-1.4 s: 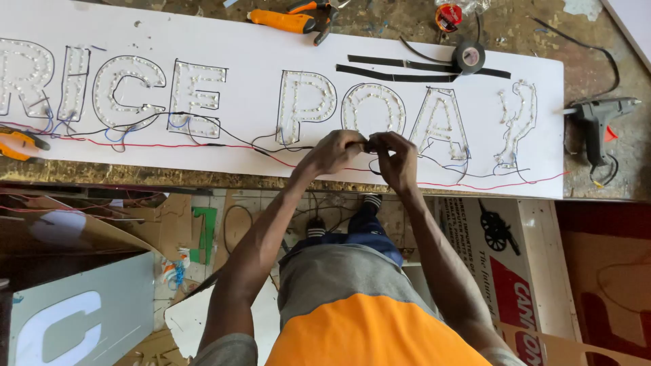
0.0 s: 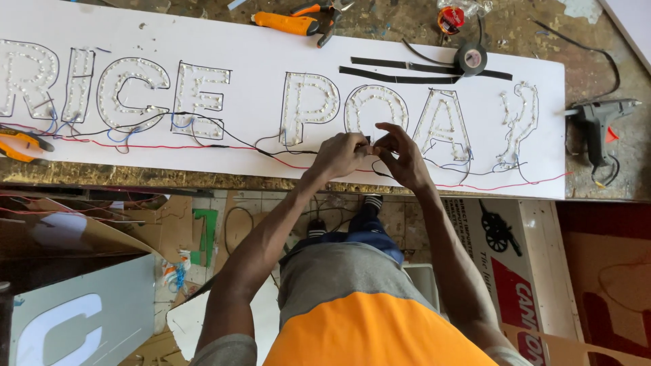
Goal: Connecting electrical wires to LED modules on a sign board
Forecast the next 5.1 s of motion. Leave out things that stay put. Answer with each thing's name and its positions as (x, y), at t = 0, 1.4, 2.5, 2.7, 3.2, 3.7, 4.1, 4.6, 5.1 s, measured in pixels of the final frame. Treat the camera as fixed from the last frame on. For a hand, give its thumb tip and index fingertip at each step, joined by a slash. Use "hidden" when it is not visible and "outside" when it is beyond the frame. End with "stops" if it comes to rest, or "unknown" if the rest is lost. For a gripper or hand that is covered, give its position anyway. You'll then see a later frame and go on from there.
short black electrical tape piece: (369, 146) (369, 133) (371, 138) (361, 143) (355, 132) (363, 143) (366, 148) (354, 131) (347, 142)
thin black wire: (300, 151) (300, 147) (300, 146) (300, 149) (295, 149) (299, 132) (303, 140) (293, 149) (296, 147)
left hand: (368, 153)/(365, 153) (363, 147)/(367, 145) (359, 141)/(370, 138) (357, 139)/(363, 141) (359, 140)/(359, 148) (352, 140)/(367, 127) (357, 148)/(364, 149) (354, 143)/(352, 148) (345, 154)/(354, 115)
right hand: (375, 150)/(375, 125) (370, 134)/(369, 131) (374, 143)/(369, 122) (373, 142)/(368, 124) (364, 149)/(363, 146) (365, 145)/(360, 144) (369, 141)/(363, 141) (362, 149)/(362, 144) (364, 146)/(361, 141)

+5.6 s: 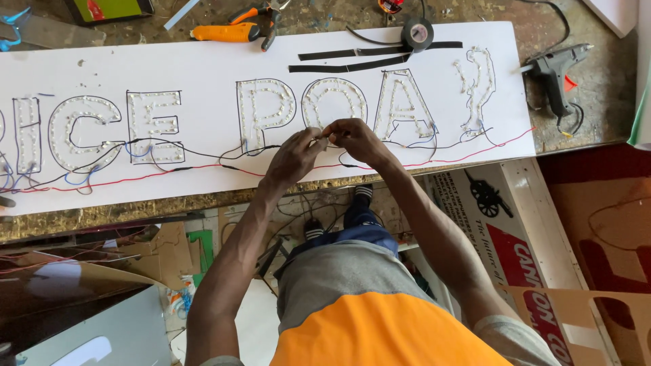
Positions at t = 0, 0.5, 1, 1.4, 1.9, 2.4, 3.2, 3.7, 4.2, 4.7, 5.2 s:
short black electrical tape piece: (317, 68) (317, 68) (317, 68) (317, 68) (317, 68) (317, 68) (317, 68) (317, 68) (315, 71) (354, 45) (362, 83)
left hand: (320, 145)/(328, 142) (319, 141)/(321, 143) (316, 140)/(319, 138) (307, 141)/(312, 136) (320, 141)/(318, 141) (323, 144)/(321, 151) (322, 138)/(322, 137) (294, 70)/(285, 61) (291, 68)/(294, 68) (344, 40)/(348, 40) (366, 72)/(360, 85)
right hand: (328, 139)/(322, 136) (327, 144)/(323, 144) (326, 138)/(323, 138) (330, 137)/(323, 138) (328, 140)/(324, 141) (329, 139)/(327, 136) (328, 141)/(327, 137) (317, 81)/(314, 74) (327, 75)/(319, 72) (357, 40)/(349, 14) (366, 73)/(344, 84)

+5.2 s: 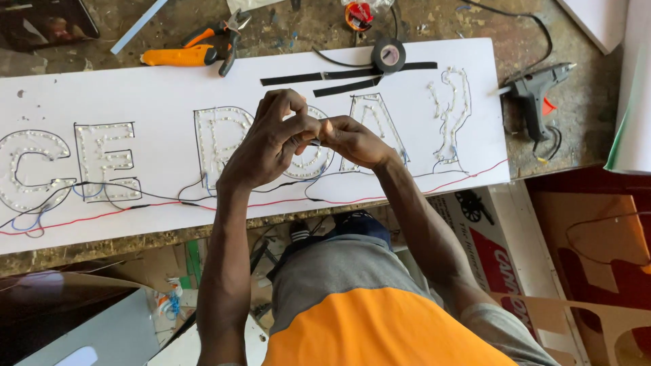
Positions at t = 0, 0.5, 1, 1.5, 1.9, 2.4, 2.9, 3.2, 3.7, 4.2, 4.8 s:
short black electrical tape piece: (319, 130) (371, 177) (426, 205) (427, 174) (428, 158) (402, 170) (401, 176) (400, 177) (402, 177) (403, 179) (410, 176)
thin red wire: (287, 200) (287, 200) (292, 197) (290, 198) (294, 196) (292, 188) stops
left hand: (315, 135)/(310, 145) (311, 161)/(316, 154) (408, 207)/(406, 192) (414, 178)/(416, 180) (407, 167)/(412, 164) (406, 174)/(412, 173) (407, 178)/(401, 164) (405, 179)/(404, 164) (405, 177)/(410, 172) (401, 177)/(402, 185) (406, 182)/(410, 182)
right hand: (321, 124)/(299, 134) (380, 174)/(375, 176) (437, 211)/(432, 206) (438, 177)/(430, 175) (442, 160)/(432, 158) (410, 176)/(404, 170) (409, 180)/(403, 174) (408, 180)/(403, 175) (411, 183)/(404, 177) (413, 180)/(408, 189) (415, 166)/(408, 174)

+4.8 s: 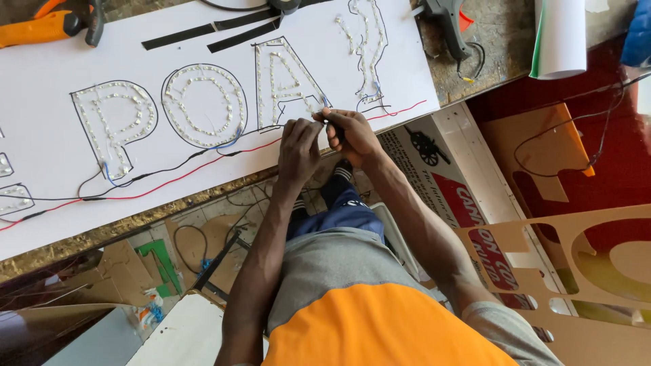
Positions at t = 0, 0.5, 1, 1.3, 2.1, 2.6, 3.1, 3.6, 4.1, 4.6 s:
short black electrical tape piece: (328, 123) (315, 102) (327, 131) (322, 125) (326, 103) (326, 118) (324, 130) (328, 111) (330, 112) (322, 116)
left hand: (319, 128)/(323, 127) (322, 126)/(323, 128) (315, 122)/(323, 124) (315, 123)/(322, 125) (317, 131)/(331, 114) (319, 123)/(326, 121) (317, 120)/(321, 125) (316, 123)/(326, 124) (316, 127)/(329, 119) (317, 120)/(320, 119)
right hand: (324, 108)/(320, 119) (327, 134)/(321, 98) (339, 124)/(321, 99) (318, 139)/(317, 133) (327, 107)/(328, 106) (336, 137)/(323, 100) (322, 120)/(319, 104) (327, 98)/(327, 99) (335, 105)/(331, 69) (331, 111)/(318, 91)

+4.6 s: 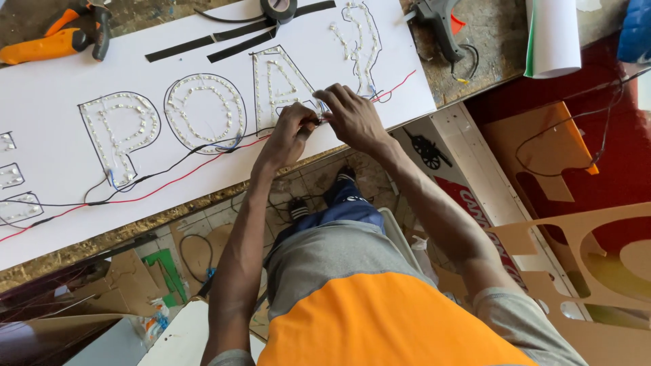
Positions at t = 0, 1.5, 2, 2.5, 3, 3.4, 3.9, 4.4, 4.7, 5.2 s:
short black electrical tape piece: (317, 119) (321, 122) (320, 129) (324, 113) (324, 118) (326, 126) (323, 128) (325, 116) (325, 120) (327, 134)
left hand: (313, 123)/(316, 122) (314, 122)/(321, 127) (315, 124)/(322, 127) (314, 125)/(324, 131) (326, 128)/(324, 116) (321, 130)/(321, 131) (318, 127)/(324, 129) (328, 130)/(323, 118) (325, 130)/(324, 127) (314, 137)/(320, 123)
right hand: (326, 114)/(312, 95) (325, 128)/(317, 123) (340, 127)/(327, 113) (325, 112)/(322, 110) (329, 116)/(329, 113) (338, 138)/(326, 107) (327, 130)/(321, 133) (323, 116)/(321, 112) (329, 109)/(340, 76) (334, 133)/(313, 105)

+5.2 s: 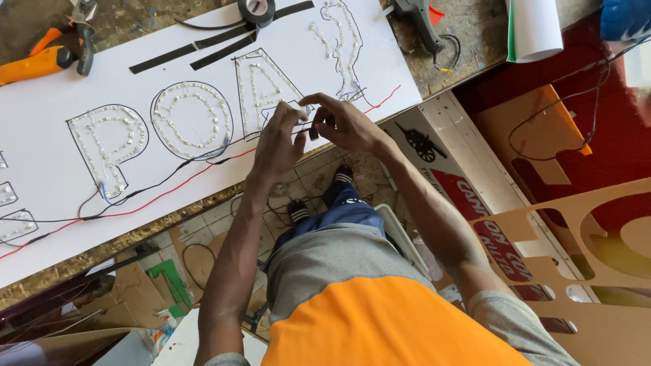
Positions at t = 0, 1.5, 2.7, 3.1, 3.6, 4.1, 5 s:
left hand: (302, 136)/(306, 122) (309, 138)/(315, 137) (302, 137)/(312, 125) (305, 138)/(311, 136) (311, 133)/(314, 137) (312, 141)/(311, 140) (231, 72)/(225, 65)
right hand: (320, 131)/(297, 104) (322, 131)/(317, 139) (313, 136)/(305, 140) (321, 134)/(322, 147) (324, 139)/(323, 144) (314, 129)/(318, 130) (280, 97)/(273, 86)

